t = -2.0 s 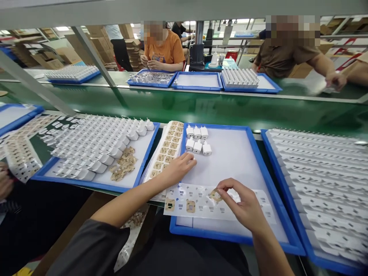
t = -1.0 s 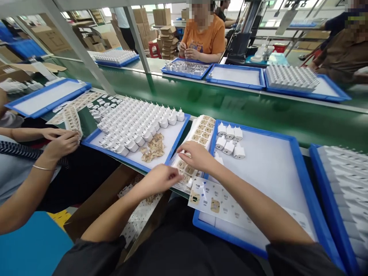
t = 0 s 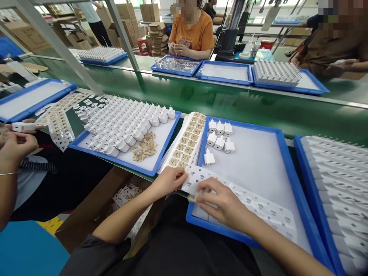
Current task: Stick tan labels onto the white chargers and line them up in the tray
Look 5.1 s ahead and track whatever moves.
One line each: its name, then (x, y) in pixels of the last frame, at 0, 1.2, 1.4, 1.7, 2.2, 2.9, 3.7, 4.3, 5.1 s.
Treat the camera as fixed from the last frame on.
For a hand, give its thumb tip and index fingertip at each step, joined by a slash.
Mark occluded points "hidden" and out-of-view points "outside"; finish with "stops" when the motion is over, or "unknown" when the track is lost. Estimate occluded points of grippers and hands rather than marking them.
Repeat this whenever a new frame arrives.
tan label: (191, 199) (215, 196) (221, 205) (223, 213) (235, 200) (228, 193) (224, 191) stops
white charger: hidden (195, 155) (219, 183) (225, 187) stops
left hand: (190, 174)/(184, 183) (197, 163)/(193, 146) (214, 195)/(215, 175) (221, 193)/(228, 173) (227, 209)/(228, 183) (230, 205)/(235, 179) (226, 204)/(229, 180) (227, 199)/(233, 187) (225, 201)/(228, 183)
right hand: (200, 201)/(200, 205) (225, 198)/(224, 201) (234, 204)/(236, 207) (237, 209)/(237, 211) (246, 195)/(247, 196) (241, 190)/(243, 192) (231, 188)/(243, 176) (232, 188)/(234, 187) (224, 196)/(229, 182)

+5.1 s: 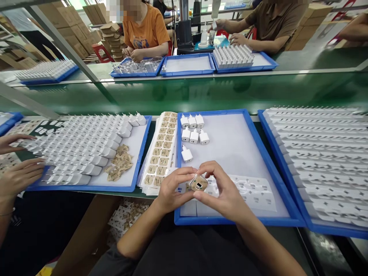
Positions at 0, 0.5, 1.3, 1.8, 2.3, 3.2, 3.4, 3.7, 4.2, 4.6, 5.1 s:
white label backing strip: (236, 189) (236, 189) (236, 189) (236, 189) (236, 189) (236, 189) (236, 189) (236, 189) (207, 194) (210, 197) (210, 191)
tan label: (198, 184) (215, 214) (225, 183) (212, 176) (203, 171) (194, 141) (157, 142) (126, 155) hidden hidden hidden
white charger: (196, 182) (192, 177) (201, 154) (202, 156) (198, 152) stops
left hand: (198, 193)/(196, 176) (196, 187)/(195, 164) (200, 161)/(211, 159) (187, 155)/(189, 148) (187, 154)/(192, 147) (176, 136)/(183, 131) (130, 138)/(139, 131) (120, 155)/(125, 152) (169, 190)/(170, 189) (180, 194)/(176, 173) (184, 182)/(183, 169)
right hand: (196, 189)/(197, 175) (213, 201)/(213, 205) (229, 178)/(228, 181) (212, 169)/(214, 173) (202, 164)/(204, 167) (194, 135)/(195, 137) (158, 141)/(158, 141) (133, 155)/(127, 155) (187, 168)/(182, 166) (187, 166)/(184, 164) (195, 181)/(189, 182)

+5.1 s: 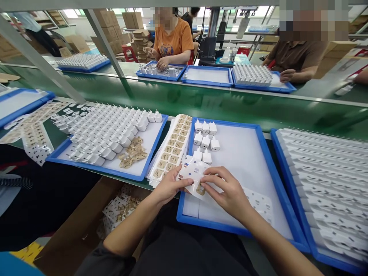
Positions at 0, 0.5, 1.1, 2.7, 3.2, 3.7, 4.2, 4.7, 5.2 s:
white label backing strip: (221, 192) (221, 190) (218, 189) (88, 237) hidden hidden hidden hidden hidden
tan label: (201, 189) (208, 190) (212, 190) hidden hidden (214, 191) (212, 192) (216, 189) (216, 205)
white charger: hidden hidden hidden hidden hidden (145, 119) (173, 136) (206, 177) (199, 177)
white charger: hidden hidden hidden hidden hidden hidden (177, 133) (208, 181) (230, 187)
left hand: (196, 181)/(194, 169) (181, 174)/(177, 156) (184, 153)/(185, 147) (110, 204)/(105, 207) (150, 120)/(142, 113) (149, 123)/(148, 117) (179, 139)/(174, 131) (207, 190)/(205, 176) (203, 155)/(200, 167)
right hand: (205, 182)/(200, 182) (217, 188)/(215, 190) (220, 188)/(219, 190) unknown

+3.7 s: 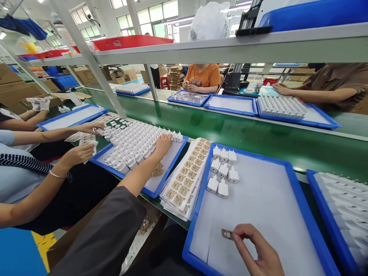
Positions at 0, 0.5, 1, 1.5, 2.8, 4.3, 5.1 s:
tan label: (228, 234) (226, 234) (233, 230) (233, 251) (239, 234) (233, 226) (230, 223)
white charger: (167, 138) (191, 159) (220, 212) (212, 211) (228, 219) stops
white charger: hidden (195, 158) (220, 220) (227, 240) stops
left hand: (170, 142)/(170, 137) (196, 163)/(191, 154) (220, 230)/(219, 211) (219, 187)/(215, 199) (231, 239)/(235, 211) (233, 242)/(243, 215) (230, 238)/(234, 214)
right hand: (236, 233)/(237, 238) (235, 235)/(234, 239) (242, 231)/(241, 235) (242, 245)/(241, 248) (249, 231)/(251, 233) (240, 223)/(243, 226) (238, 225)/(236, 217)

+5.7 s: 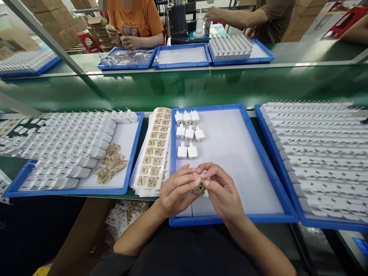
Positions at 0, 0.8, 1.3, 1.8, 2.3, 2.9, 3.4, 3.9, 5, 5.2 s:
tan label: (199, 188) (165, 177) (133, 182) (104, 154) hidden hidden hidden hidden hidden hidden
white charger: (197, 185) (163, 179) (134, 183) (112, 179) (121, 167) (175, 158) (208, 116) (204, 116) stops
left hand: (201, 191)/(200, 183) (172, 185)/(164, 168) (142, 185)/(128, 173) (115, 184)/(105, 175) (124, 172)/(111, 164) (172, 168)/(179, 160) (170, 166)/(174, 152) (169, 167)/(174, 156) (135, 141)/(134, 139) (151, 148)/(144, 147)
right hand: (203, 179)/(203, 180) (176, 172)/(170, 175) (134, 174)/(132, 176) (106, 151)/(106, 151) (114, 148)/(110, 150) (173, 153)/(172, 147) (208, 114)/(209, 111) (208, 112)/(208, 112) (209, 184)/(203, 176) (207, 183)/(202, 176)

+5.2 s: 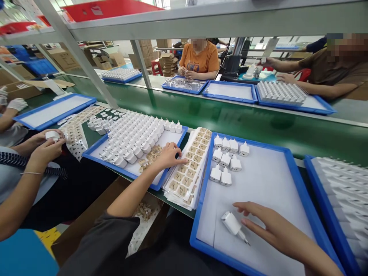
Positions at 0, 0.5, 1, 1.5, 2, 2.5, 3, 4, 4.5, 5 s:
white charger: (231, 223) (231, 223) (231, 223) (231, 223) (231, 223) (231, 223) (231, 223) (231, 223) (231, 223) (237, 215)
sheet of tan labels: (190, 162) (188, 159) (187, 157) (188, 160) (192, 152) (197, 153) (205, 163) (199, 162) (197, 168) (198, 166)
left hand: (188, 161)/(181, 158) (185, 154)/(182, 156) (182, 147)/(183, 146) (185, 147)/(181, 152) (183, 150)/(179, 155) (195, 169)/(200, 187) (212, 196)/(211, 195) (203, 181)/(207, 188) (193, 188)/(185, 187) (234, 225)/(239, 212)
right hand: (242, 218)/(233, 208) (242, 219)/(233, 208) (242, 215)/(233, 207) (189, 189)/(187, 173) (209, 174)/(204, 167) (220, 183)/(210, 176) (230, 191)/(226, 184) (220, 204)/(214, 201) (255, 209)/(252, 210) (253, 235)/(251, 236)

